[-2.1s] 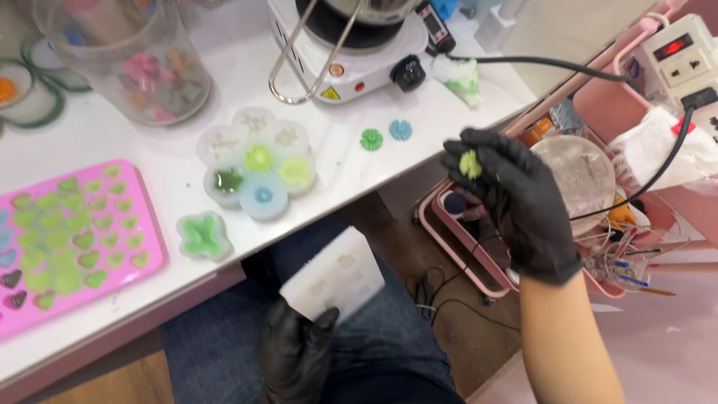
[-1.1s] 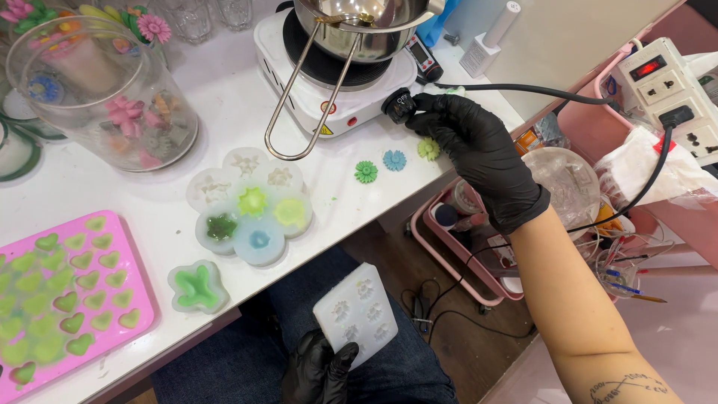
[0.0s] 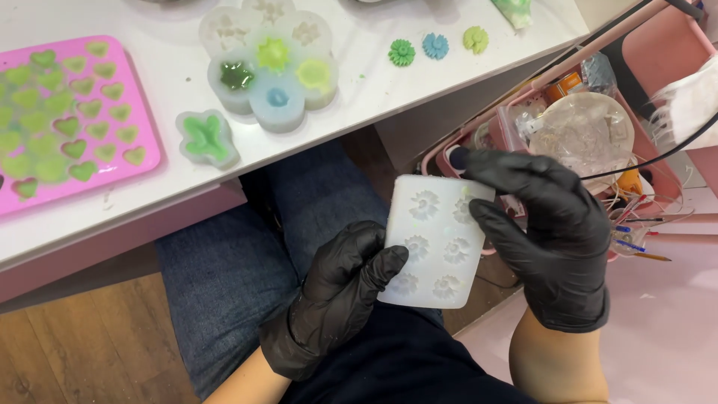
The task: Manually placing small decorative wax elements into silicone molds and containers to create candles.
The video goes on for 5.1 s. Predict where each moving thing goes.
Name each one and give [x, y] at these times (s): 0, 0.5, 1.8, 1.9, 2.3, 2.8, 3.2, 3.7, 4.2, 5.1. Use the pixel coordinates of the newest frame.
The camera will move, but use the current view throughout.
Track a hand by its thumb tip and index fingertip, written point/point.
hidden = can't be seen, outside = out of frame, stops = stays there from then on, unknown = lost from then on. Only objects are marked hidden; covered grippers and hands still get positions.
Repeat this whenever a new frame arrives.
white rectangular silicone daisy mold: [435, 242] [401, 285] [388, 279] [387, 279] [389, 283] [380, 278] [383, 275] [385, 251] stops
left hand: [403, 257]/[406, 252] [394, 261]/[407, 244] [387, 252]/[402, 240] [387, 250]/[401, 240] [388, 257]/[405, 245] [386, 255]/[394, 240] [386, 253]/[394, 241] [371, 217]/[391, 212] [380, 222]/[398, 204] [377, 227]/[397, 210]
right hand: [467, 209]/[476, 165] [442, 238]/[437, 200] [417, 237]/[419, 204] [415, 233]/[417, 202] [425, 233]/[422, 205] [406, 223]/[407, 201] [430, 213]/[424, 192] [414, 228]/[425, 212] [412, 246]/[405, 221] [421, 228]/[420, 209]

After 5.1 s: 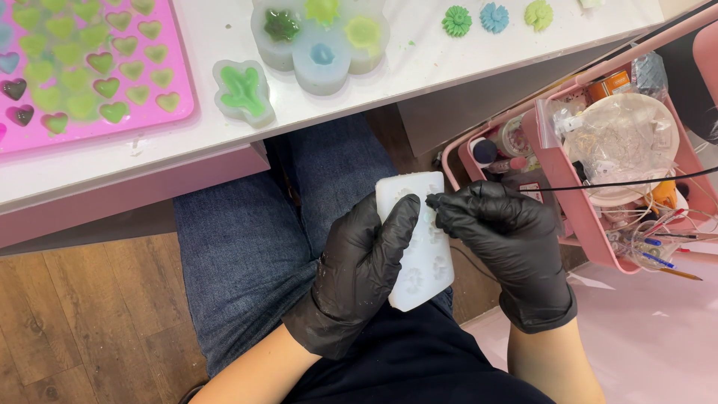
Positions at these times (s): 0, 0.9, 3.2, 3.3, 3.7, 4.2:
white rectangular silicone daisy mold: [415, 241] [412, 241] hidden [244, 272] [243, 268] [249, 270]
right hand: [447, 220]/[449, 201] [434, 228]/[437, 205] [389, 33]/outside [389, 34]/[383, 4] [391, 32]/[400, 12] [378, 10]/outside

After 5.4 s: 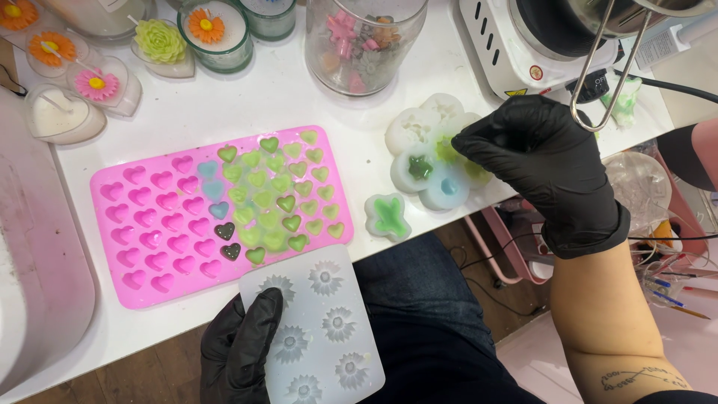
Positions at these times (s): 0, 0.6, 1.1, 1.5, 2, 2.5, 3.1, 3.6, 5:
right hand: [471, 148]/[482, 133] [462, 158]/[475, 138] [489, 151]/[491, 143] [486, 145]/[479, 136] [472, 152]/[480, 142] [504, 131]/[489, 130] [462, 152]/[473, 131] [481, 152]/[473, 122] [480, 147]/[466, 128]

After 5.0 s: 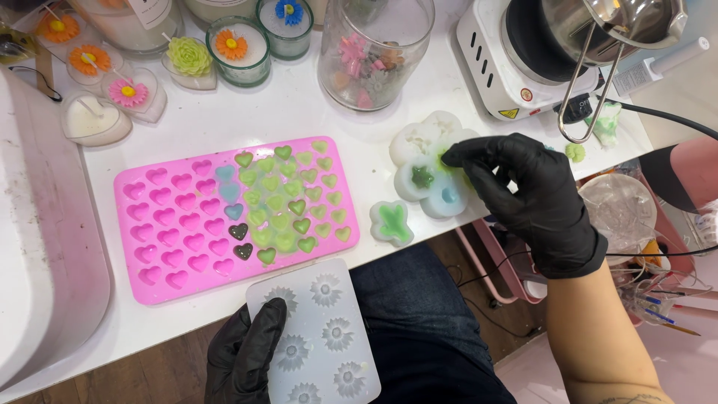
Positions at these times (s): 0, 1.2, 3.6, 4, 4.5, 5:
white rectangular silicone daisy mold: hidden [317, 342] hidden [205, 295] [227, 342] [200, 342]
right hand: [468, 170]/[456, 152] [463, 168]/[470, 154] unknown

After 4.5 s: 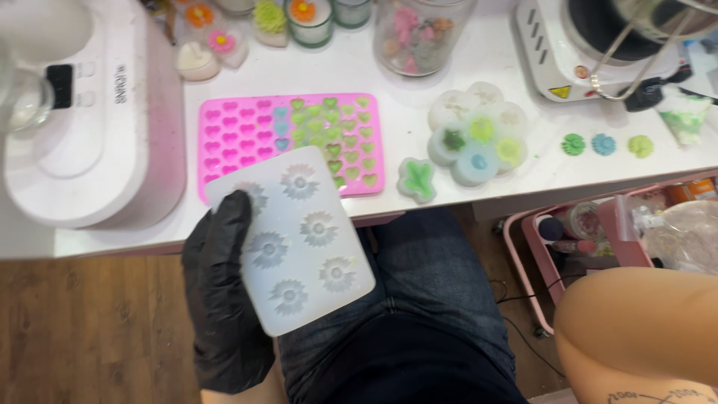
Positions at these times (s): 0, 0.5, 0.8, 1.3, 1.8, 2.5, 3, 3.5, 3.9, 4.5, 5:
white rectangular silicone daisy mold: [292, 239] [267, 209] [313, 190] [421, 137] [440, 146] [446, 180] [452, 183] [453, 192] [446, 232] [539, 160] [515, 149]
round white ribbed silicone mold: hidden outside outside outside outside [37, 15] [211, 5] [246, 52] [307, 83] [377, 134] [426, 184]
left hand: [305, 233]/[319, 216] [250, 200]/[257, 171] [261, 196]/[219, 125] [90, 129]/[8, 99] [72, 124]/outside [103, 45]/outside [226, 108]/[238, 46] [171, 96]/[168, 25] [232, 116]/[247, 59] [384, 159]/[369, 128] [434, 233]/[431, 203]

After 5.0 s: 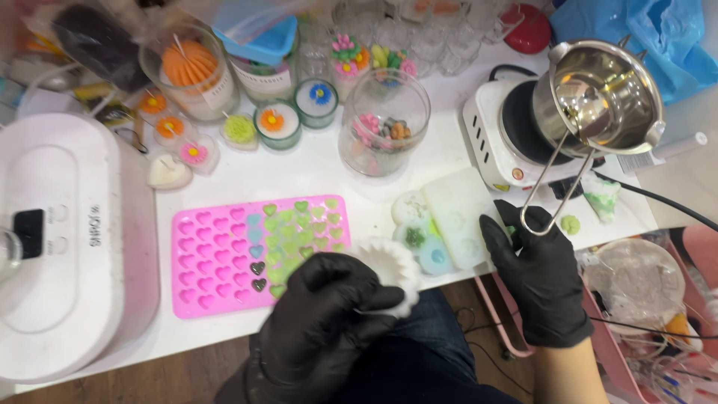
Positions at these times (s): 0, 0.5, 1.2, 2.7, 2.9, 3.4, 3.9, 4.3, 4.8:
round white ribbed silicone mold: [381, 281] [407, 268] [340, 319] [331, 305] [330, 302] [323, 303] [301, 311] [273, 329] [281, 312]
clear jar of wax decorations: [384, 122] [384, 122] [385, 121] [368, 175] stops
pink wax flower: [367, 128] [367, 128] [369, 124] [359, 186] [359, 186] [321, 167] [270, 142] [178, 161] [150, 180]
left hand: [391, 323]/[387, 297] [403, 308]/[372, 241] [328, 356]/[336, 307] [361, 321]/[330, 251] [361, 319]/[328, 254] [358, 318]/[324, 257] [337, 323]/[315, 264] [314, 337]/[276, 277] [318, 327]/[282, 265]
right hand: [488, 225]/[499, 208] [377, 302]/[424, 203] [381, 161]/[406, 129] [412, 157]/[411, 142] [379, 182]/[388, 159] [381, 188]/[393, 172] [285, 153]/[278, 127] [195, 168]/[192, 152] [268, 145]/[271, 129]

